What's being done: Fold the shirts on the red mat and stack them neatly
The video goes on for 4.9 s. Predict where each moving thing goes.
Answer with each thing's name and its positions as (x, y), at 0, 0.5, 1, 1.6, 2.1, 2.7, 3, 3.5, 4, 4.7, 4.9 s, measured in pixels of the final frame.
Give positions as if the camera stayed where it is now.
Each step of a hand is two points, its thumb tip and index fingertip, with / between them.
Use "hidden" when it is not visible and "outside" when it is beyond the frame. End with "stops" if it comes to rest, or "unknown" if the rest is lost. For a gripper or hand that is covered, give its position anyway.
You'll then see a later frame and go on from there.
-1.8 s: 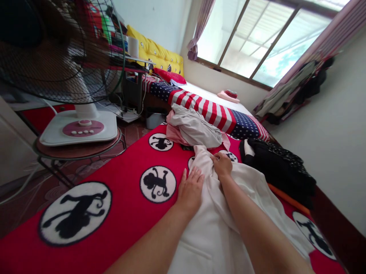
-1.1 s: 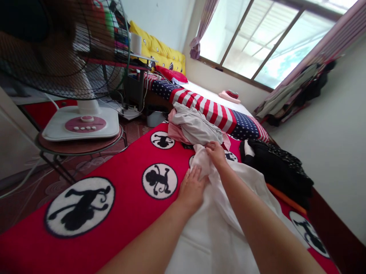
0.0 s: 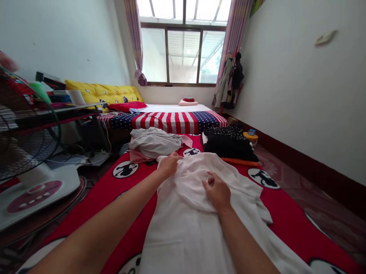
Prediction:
white short-sleeved button shirt: (200, 213) (202, 215) (204, 212) (200, 218) (197, 219) (199, 228) (206, 224) (205, 230) (207, 224) (210, 222) (210, 222)
left hand: (177, 164)/(184, 160) (178, 163)/(183, 164) (184, 164)/(190, 163) (175, 166)/(177, 163) (171, 170)/(176, 162) (159, 180)/(159, 172) (163, 181)/(165, 178) (157, 179)/(161, 176) (188, 193)/(191, 186) (201, 218)/(209, 215) (201, 219)/(207, 216)
right hand: (205, 181)/(207, 173) (219, 179)/(216, 176) (228, 177)/(227, 174) (190, 190)/(189, 180) (197, 189)/(203, 178) (190, 190)/(190, 180) outside outside (220, 198)/(219, 198) (236, 181)/(234, 177) (223, 188)/(216, 182)

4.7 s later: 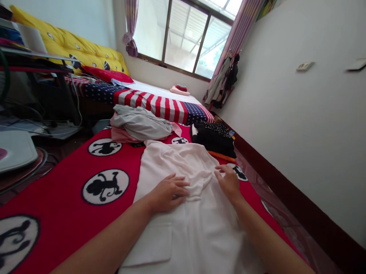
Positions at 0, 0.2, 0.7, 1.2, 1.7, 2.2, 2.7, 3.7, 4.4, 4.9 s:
white short-sleeved button shirt: (192, 204) (192, 204) (188, 204) (189, 204) (186, 206) (185, 207) (187, 209) (188, 200) (175, 209) (173, 216)
left hand: (185, 200)/(192, 198) (185, 201)/(191, 199) (185, 200)/(189, 198) (181, 196)/(186, 199) (178, 200)/(184, 202) (178, 199)/(184, 201) (184, 195)/(190, 194) (182, 188)/(188, 183) (155, 157)/(164, 157) (166, 195)/(168, 178)
right hand: (218, 172)/(217, 168) (206, 177)/(201, 171) (203, 169)/(203, 173) (197, 161)/(196, 161) (198, 185)/(203, 197) (201, 180)/(204, 182) (200, 194)/(198, 194) (236, 160)/(239, 162) (193, 186)/(192, 176) outside/(229, 247)

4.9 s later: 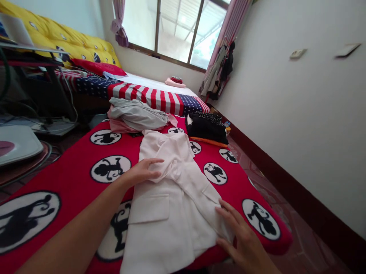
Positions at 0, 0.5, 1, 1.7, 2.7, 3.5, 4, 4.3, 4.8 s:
white short-sleeved button shirt: (170, 189) (172, 192) (169, 191) (165, 189) (165, 175) (166, 168) (162, 164) (162, 161) (164, 163)
left hand: (163, 172)/(165, 160) (166, 139)/(172, 136) (159, 127)/(164, 123) (146, 135)/(153, 131) (193, 191)/(197, 177) (191, 168)/(188, 167) (185, 155)/(180, 160) (186, 159)/(182, 163) (193, 170)/(193, 168)
right hand: (223, 234)/(217, 209) (227, 237)/(221, 227) (213, 238)/(209, 238) (187, 252)/(187, 247) unknown

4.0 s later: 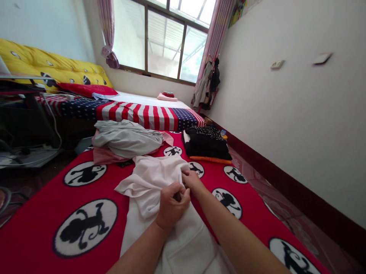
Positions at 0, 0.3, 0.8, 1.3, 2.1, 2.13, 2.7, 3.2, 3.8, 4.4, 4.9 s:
white short-sleeved button shirt: (159, 204) (158, 203) (162, 199) (163, 199) (163, 199) (163, 199) (162, 209) (162, 214) (164, 221) (173, 206) (177, 207)
left hand: (187, 190)/(182, 199) (190, 196)/(185, 203) (199, 209)/(199, 204) (197, 207)/(199, 206) (196, 204)/(199, 203) (195, 204)/(198, 203) (150, 174)/(155, 174) (131, 183)/(126, 188) (123, 172)/(122, 174) (123, 172)/(126, 172) (140, 171)/(143, 170)

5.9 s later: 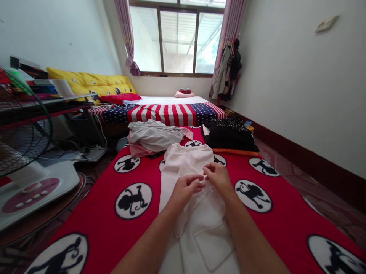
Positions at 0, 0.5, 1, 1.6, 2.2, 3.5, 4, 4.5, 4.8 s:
white short-sleeved button shirt: (194, 204) (196, 205) (201, 221) (200, 225) (196, 239) (197, 238) (192, 197) stops
left hand: (202, 180)/(205, 176) (196, 186)/(197, 174) (195, 185)/(194, 172) outside/(204, 271) outside outside/(176, 270) (171, 165)/(182, 172) (176, 172)/(177, 173) (171, 182)/(162, 174)
right hand: (204, 168)/(203, 170) (196, 180)/(194, 179) (212, 188)/(209, 182) (264, 263)/(244, 253) outside unknown

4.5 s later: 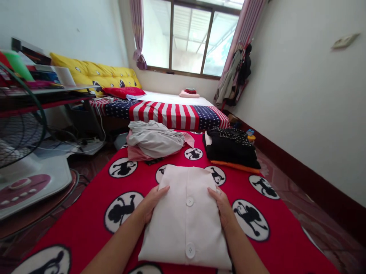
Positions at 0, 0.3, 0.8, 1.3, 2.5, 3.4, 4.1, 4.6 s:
left hand: (173, 187)/(174, 185) (166, 197)/(158, 184) (195, 232)/(200, 208) (197, 236)/(204, 212) (195, 238)/(202, 214) (195, 239)/(203, 214) (197, 238)/(202, 212) (160, 206)/(168, 203)
right hand: (207, 188)/(206, 182) (212, 190)/(214, 185) (213, 200)/(213, 184) (214, 199)/(211, 195) (210, 169)/(209, 171) (208, 171)/(207, 172) (204, 171)/(204, 170) (174, 270)/(170, 234)

